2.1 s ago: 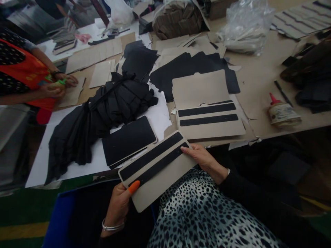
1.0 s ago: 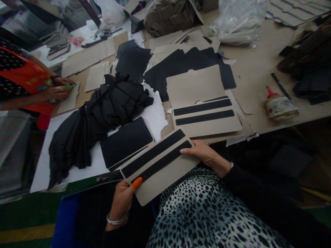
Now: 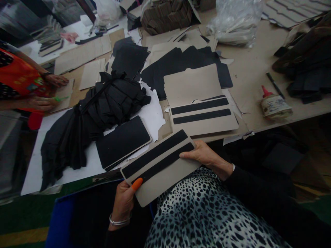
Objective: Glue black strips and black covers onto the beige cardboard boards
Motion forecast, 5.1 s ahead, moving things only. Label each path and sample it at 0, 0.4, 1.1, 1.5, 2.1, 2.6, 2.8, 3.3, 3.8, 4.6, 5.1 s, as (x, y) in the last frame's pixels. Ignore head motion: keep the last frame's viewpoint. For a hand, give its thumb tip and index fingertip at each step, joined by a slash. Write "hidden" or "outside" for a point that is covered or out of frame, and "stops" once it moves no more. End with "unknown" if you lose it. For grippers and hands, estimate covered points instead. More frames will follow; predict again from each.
beige board with two black strips and a black back: (160, 167) (160, 167) (162, 169) (163, 170) (165, 170) (168, 167) (168, 168) (166, 168) (145, 150) (145, 160) (145, 161)
left hand: (142, 180)/(141, 176) (142, 180)/(142, 175) (142, 180)/(142, 174) (142, 179)/(141, 173) (143, 176)/(143, 171) (142, 178)/(143, 172) (142, 179)/(143, 174) (139, 179)/(140, 173) (144, 160)/(147, 155) (152, 173)/(155, 166) (153, 173)/(155, 167)
right hand: (180, 156)/(181, 153) (181, 159)/(181, 155) (180, 156)/(179, 153) (182, 160)/(180, 156) (185, 164)/(182, 160) (182, 159)/(182, 157) (182, 159)/(182, 157) (182, 159)/(181, 157) (152, 158)/(153, 153) (157, 171)/(159, 157) (158, 172)/(159, 151)

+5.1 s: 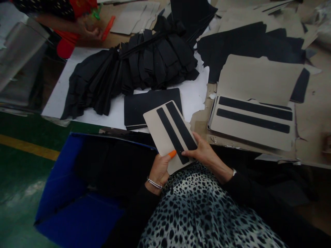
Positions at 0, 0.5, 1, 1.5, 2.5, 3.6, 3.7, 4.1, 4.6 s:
right hand: (181, 152)/(186, 133) (182, 151)/(186, 135) (181, 155)/(184, 139) (180, 153)/(184, 138) (196, 157)/(192, 150) (193, 156)/(183, 152) (192, 156)/(183, 152) stops

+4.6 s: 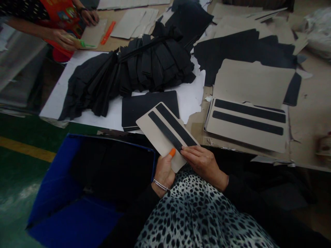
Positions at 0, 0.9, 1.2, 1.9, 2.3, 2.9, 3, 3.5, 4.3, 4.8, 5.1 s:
beige board with two black strips and a black back: (168, 136) (167, 134) (167, 133) (164, 148) (169, 136) (161, 113) (160, 113) (161, 110) (163, 111) stops
left hand: (176, 149)/(175, 146) (178, 149)/(176, 145) (179, 147)/(175, 141) (155, 170)/(160, 160) (142, 148)/(145, 138) (139, 120)/(131, 112) (138, 120)/(131, 112) (139, 119)/(138, 118) (144, 120)/(141, 116) stops
right hand: (185, 157)/(178, 154) (186, 155)/(178, 151) (188, 152)/(180, 148) (176, 135)/(173, 131) (188, 118)/(184, 117) (167, 124)/(169, 120) (158, 128)/(159, 124) (142, 131)/(146, 121) (157, 118)/(155, 119) (158, 114)/(160, 116) (159, 110)/(162, 114)

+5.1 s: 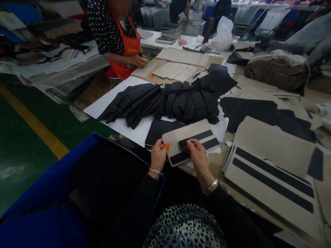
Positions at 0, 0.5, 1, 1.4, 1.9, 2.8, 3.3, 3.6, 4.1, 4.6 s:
left hand: (170, 144)/(168, 139) (170, 143)/(168, 138) (170, 143)/(168, 138) (173, 144)/(168, 136) (173, 143)/(168, 136) (171, 143)/(168, 137) (174, 143)/(170, 138) (174, 143)/(170, 133) (170, 140)/(168, 132) (171, 143)/(175, 142)
right hand: (187, 140)/(186, 143) (184, 143)/(183, 146) (175, 156)/(175, 150) (177, 157)/(178, 147) (178, 156)/(179, 148) (178, 157)/(179, 147) (178, 158)/(178, 147) (177, 155)/(179, 144) (177, 154)/(179, 142) (176, 151)/(177, 144)

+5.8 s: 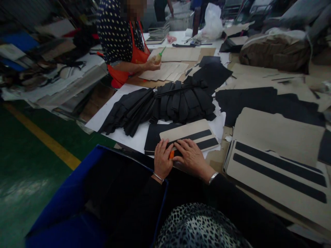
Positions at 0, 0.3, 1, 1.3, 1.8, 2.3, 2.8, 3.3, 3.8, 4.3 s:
beige board with two black strips and a black back: (189, 139) (189, 140) (185, 140) (185, 139) (188, 142) (189, 141) (186, 140) (189, 143) (195, 150) (233, 153)
left hand: (171, 153)/(173, 144) (171, 154)/(169, 142) (184, 159)/(177, 143) (184, 159)/(177, 143) (182, 161)/(173, 143) (174, 146)/(170, 135) (195, 130)/(190, 124) (196, 130)/(195, 125) (199, 131)/(191, 116) (201, 127)/(207, 116)
right hand: (173, 157)/(174, 144) (190, 156)/(190, 145) (193, 145)/(200, 133) (193, 146)/(199, 134) (189, 152)/(193, 138) (195, 171)/(195, 152) (264, 232)/(259, 212) (252, 229)/(244, 211) (235, 221)/(227, 197) (281, 227)/(260, 190)

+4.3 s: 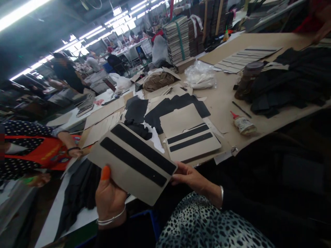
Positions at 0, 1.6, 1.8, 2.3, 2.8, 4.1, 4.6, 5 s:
beige board with two black strips and a black back: (133, 164) hidden (170, 142) (189, 146) (187, 144) (197, 146) stops
stack of black-covered boards: (116, 185) (116, 185) (116, 185) (116, 185) (116, 185) (131, 178) stops
right hand: (172, 178)/(166, 167) (165, 165)/(159, 151) (179, 144)/(165, 139) (214, 136)/(197, 137) (207, 140)/(206, 136) (147, 170)/(145, 162) (147, 169)/(148, 160) (145, 167)/(146, 158)

